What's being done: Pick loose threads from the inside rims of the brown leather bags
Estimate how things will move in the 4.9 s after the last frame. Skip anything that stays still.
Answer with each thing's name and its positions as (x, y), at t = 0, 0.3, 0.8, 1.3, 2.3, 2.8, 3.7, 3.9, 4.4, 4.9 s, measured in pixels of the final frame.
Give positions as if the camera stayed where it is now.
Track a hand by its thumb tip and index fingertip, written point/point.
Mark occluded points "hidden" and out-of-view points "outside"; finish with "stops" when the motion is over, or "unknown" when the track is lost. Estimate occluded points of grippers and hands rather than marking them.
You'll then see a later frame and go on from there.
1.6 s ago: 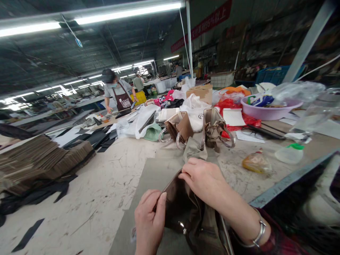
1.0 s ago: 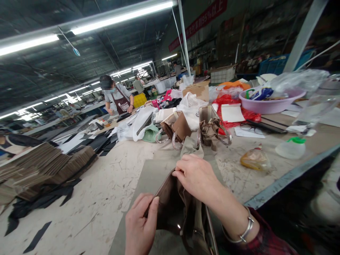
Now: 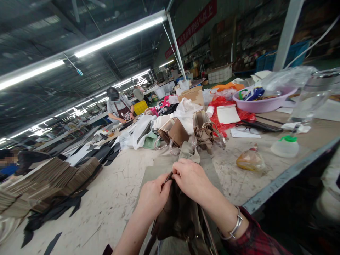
brown leather handbag: (180, 216) (179, 213) (179, 211) (179, 211) (178, 211) (170, 204) (159, 221) (165, 219) stops
left hand: (168, 181)/(173, 174) (168, 179)/(173, 181) (168, 176)/(172, 173) (169, 176)/(170, 170) (167, 172)/(168, 177) (161, 170)/(162, 175) (128, 222)/(131, 203) (151, 203)/(151, 192) (152, 191)/(153, 198) (159, 203)/(160, 210)
right hand: (176, 174)/(176, 176) (179, 173)/(174, 166) (175, 183)/(179, 176) (181, 194)/(180, 179) (180, 191)/(182, 181) (180, 228)/(172, 172) (174, 188)/(174, 190) (172, 188)/(169, 187) (169, 183)/(170, 186) (171, 183)/(171, 185)

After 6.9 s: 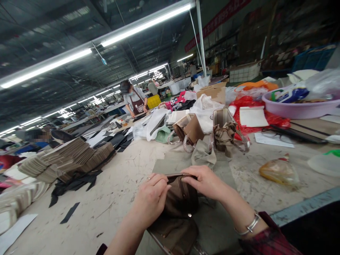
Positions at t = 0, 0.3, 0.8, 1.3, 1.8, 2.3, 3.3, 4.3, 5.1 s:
left hand: (168, 185)/(169, 190) (170, 187)/(172, 191) (164, 183)/(165, 190) (160, 181)/(160, 188) (159, 180)/(160, 186) (160, 181)/(159, 188) (158, 182)/(159, 190) (163, 186)/(164, 189) (165, 177)/(166, 182)
right hand: (183, 178)/(179, 178) (183, 178)/(177, 176) (180, 179)/(176, 178) (180, 178)/(180, 184) (174, 180)/(172, 181) (176, 179)/(180, 185) (172, 179)/(173, 183) (175, 178)/(181, 183) (178, 180)/(184, 183)

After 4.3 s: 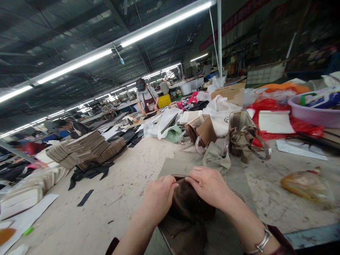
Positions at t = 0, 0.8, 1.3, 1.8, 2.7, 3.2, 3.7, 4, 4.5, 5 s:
brown leather handbag: (186, 215) (191, 214) (191, 214) (200, 214) (199, 214) (195, 217) (188, 221) stops
left hand: (175, 184)/(176, 188) (177, 176)/(177, 181) (168, 193)/(171, 177) (177, 191)/(185, 177) (182, 183)/(180, 190) (176, 187)/(178, 192) (167, 199)/(171, 184) (172, 192)/(173, 188) stops
right hand: (187, 177)/(193, 184) (191, 180)/(196, 184) (192, 176)/(196, 183) (201, 177)/(206, 184) (193, 180)/(191, 181) (190, 181)/(189, 180) (190, 179)/(191, 182) (187, 181)/(183, 179) (180, 184)/(178, 186) (182, 187)/(178, 191)

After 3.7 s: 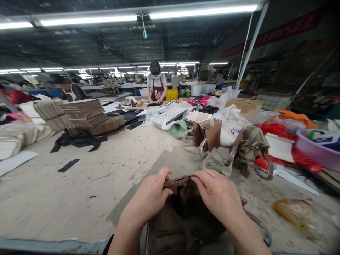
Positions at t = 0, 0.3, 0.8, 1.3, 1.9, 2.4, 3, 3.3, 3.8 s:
left hand: (167, 190)/(173, 176) (174, 185)/(176, 182) (174, 185)/(177, 181) (172, 183)/(176, 184) (174, 183)/(180, 179) (175, 182)/(180, 182) (176, 181)/(179, 186) stops
right hand: (195, 177)/(196, 180) (193, 179)/(189, 175) (186, 180)/(182, 180) (187, 183)/(182, 186) (187, 182)/(180, 180) (187, 180)/(184, 184) (188, 177)/(185, 180) stops

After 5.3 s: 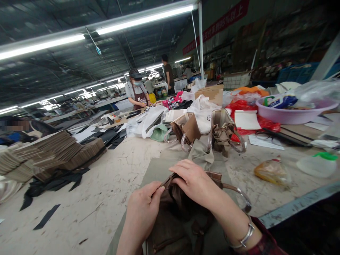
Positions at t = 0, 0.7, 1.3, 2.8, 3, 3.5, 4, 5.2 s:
left hand: (162, 187)/(166, 191) (162, 187)/(166, 192) (167, 178)/(165, 172) (169, 172)/(166, 180) (169, 172)/(163, 180) (164, 176)/(165, 180) (162, 177)/(162, 183) (167, 170)/(170, 170)
right hand: (176, 178)/(169, 173) (177, 173)/(174, 175) (177, 171)/(177, 174) (177, 167)/(177, 170) stops

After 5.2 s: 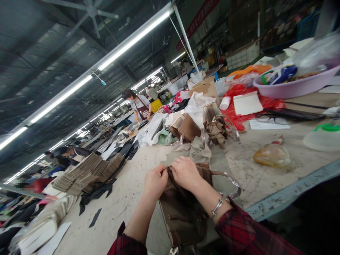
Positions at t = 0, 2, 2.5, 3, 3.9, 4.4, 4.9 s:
brown leather handbag: (182, 206) (172, 219) (158, 222) (155, 210) (170, 198) (162, 201) (168, 199)
left hand: (164, 171)/(168, 171) (147, 193)/(152, 193) (132, 223)/(135, 227) unknown
right hand: (172, 167)/(174, 170) (192, 158)/(189, 143) (180, 199)/(175, 192) (180, 220)/(159, 197) (191, 203)/(178, 193) (175, 225)/(164, 192) (170, 212)/(174, 210)

